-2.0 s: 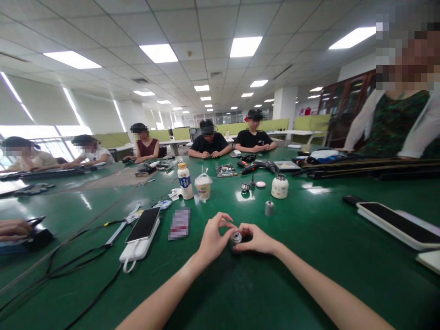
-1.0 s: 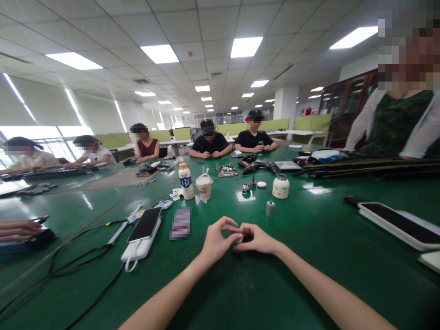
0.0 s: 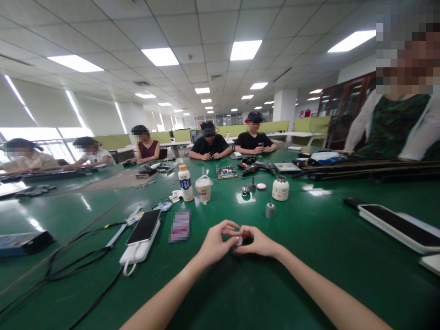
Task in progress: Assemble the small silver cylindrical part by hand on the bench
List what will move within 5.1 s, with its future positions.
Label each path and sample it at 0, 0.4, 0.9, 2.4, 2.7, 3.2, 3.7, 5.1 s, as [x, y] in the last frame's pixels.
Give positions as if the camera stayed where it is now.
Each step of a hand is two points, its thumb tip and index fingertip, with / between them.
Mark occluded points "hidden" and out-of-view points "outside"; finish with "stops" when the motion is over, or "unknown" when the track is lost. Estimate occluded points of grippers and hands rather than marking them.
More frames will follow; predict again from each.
left hand: [240, 239]/[240, 229] [237, 229]/[231, 224] [224, 225]/[220, 221] [224, 223]/[220, 219] [221, 233]/[219, 226] [238, 237]/[234, 226] [237, 239]/[236, 226] [232, 245]/[234, 224]
right hand: [237, 254]/[238, 241] [237, 255]/[240, 242] [237, 255]/[240, 242] [237, 255]/[240, 241] [235, 254]/[238, 240] [234, 252]/[237, 240] [234, 252]/[238, 241] [237, 247]/[234, 233]

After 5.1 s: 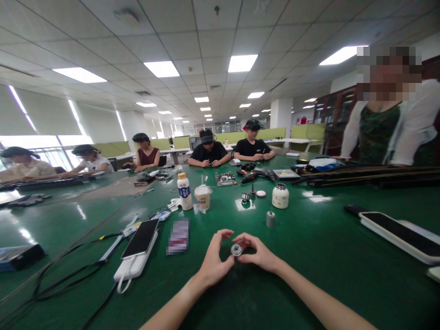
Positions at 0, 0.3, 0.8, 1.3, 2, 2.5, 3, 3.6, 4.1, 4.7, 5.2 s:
left hand: [232, 257]/[234, 234] [242, 262]/[237, 241] [241, 261]/[241, 246] stops
right hand: [238, 259]/[234, 243] [239, 245]/[234, 244] [239, 233]/[238, 235] [246, 242]/[242, 238] [235, 246]/[233, 242] [236, 239]/[236, 230] [244, 234]/[245, 230] [234, 247]/[235, 241] [236, 241]/[236, 231] [246, 238]/[247, 234] [239, 245]/[237, 233]

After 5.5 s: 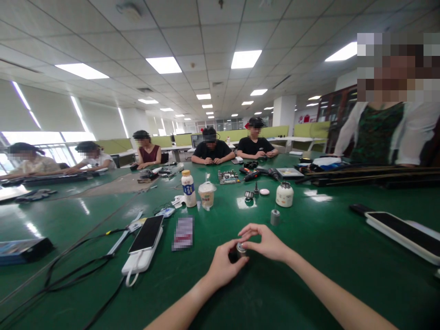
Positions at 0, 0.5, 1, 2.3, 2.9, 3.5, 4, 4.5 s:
right hand: [241, 246]/[239, 236] [239, 238]/[241, 231] [244, 233]/[243, 227] [240, 245]/[239, 239] [248, 235]/[250, 232] [241, 234]/[244, 231] [248, 229]/[251, 226] [243, 242]/[245, 235]

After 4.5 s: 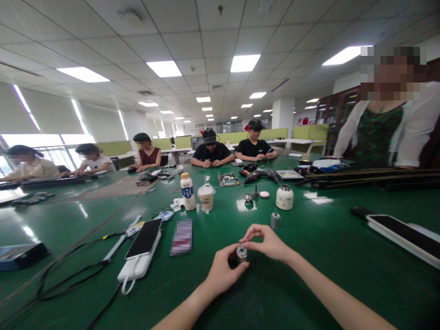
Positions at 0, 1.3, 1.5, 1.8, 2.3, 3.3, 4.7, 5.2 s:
left hand: [247, 264]/[246, 246] [229, 238]/[228, 237] [229, 240]/[229, 240] [244, 247]/[245, 248] [243, 247]/[246, 248] [237, 239]/[237, 230] [241, 250]/[241, 239] [232, 238]/[229, 231]
right hand: [243, 246]/[245, 240] [242, 267]/[238, 250] [242, 266]/[238, 249] [242, 265]/[241, 253] [242, 266]/[242, 253] [241, 266]/[242, 253] stops

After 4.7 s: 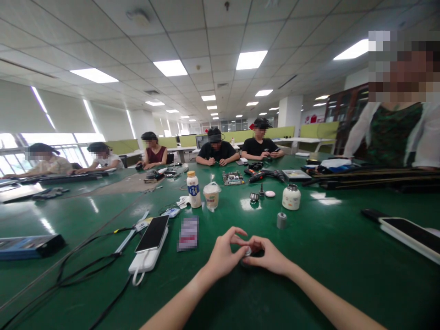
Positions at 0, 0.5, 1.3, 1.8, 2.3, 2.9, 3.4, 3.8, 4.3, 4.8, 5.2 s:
left hand: [247, 248]/[247, 237] [238, 236]/[235, 229] [247, 248]/[246, 239] [246, 247]/[247, 237] [230, 240]/[228, 232] [245, 249]/[246, 237] [245, 249]/[246, 238] [229, 240]/[226, 232] [247, 246]/[243, 235] stops

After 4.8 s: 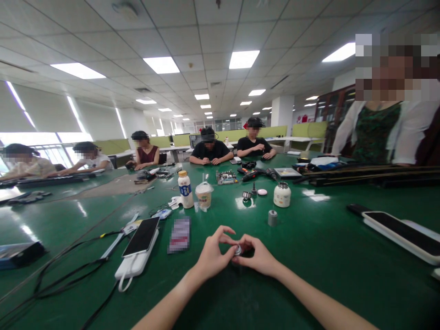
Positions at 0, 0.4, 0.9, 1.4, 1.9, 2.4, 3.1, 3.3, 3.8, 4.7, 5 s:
left hand: [237, 248]/[236, 235] [237, 247]/[234, 233] [239, 248]/[235, 234] [222, 241]/[220, 232] [236, 247]/[235, 237] [238, 247]/[235, 237] [239, 247]/[235, 238] [231, 235]/[229, 231] [230, 236]/[227, 229] [239, 255]/[236, 227] [235, 247]/[235, 230]

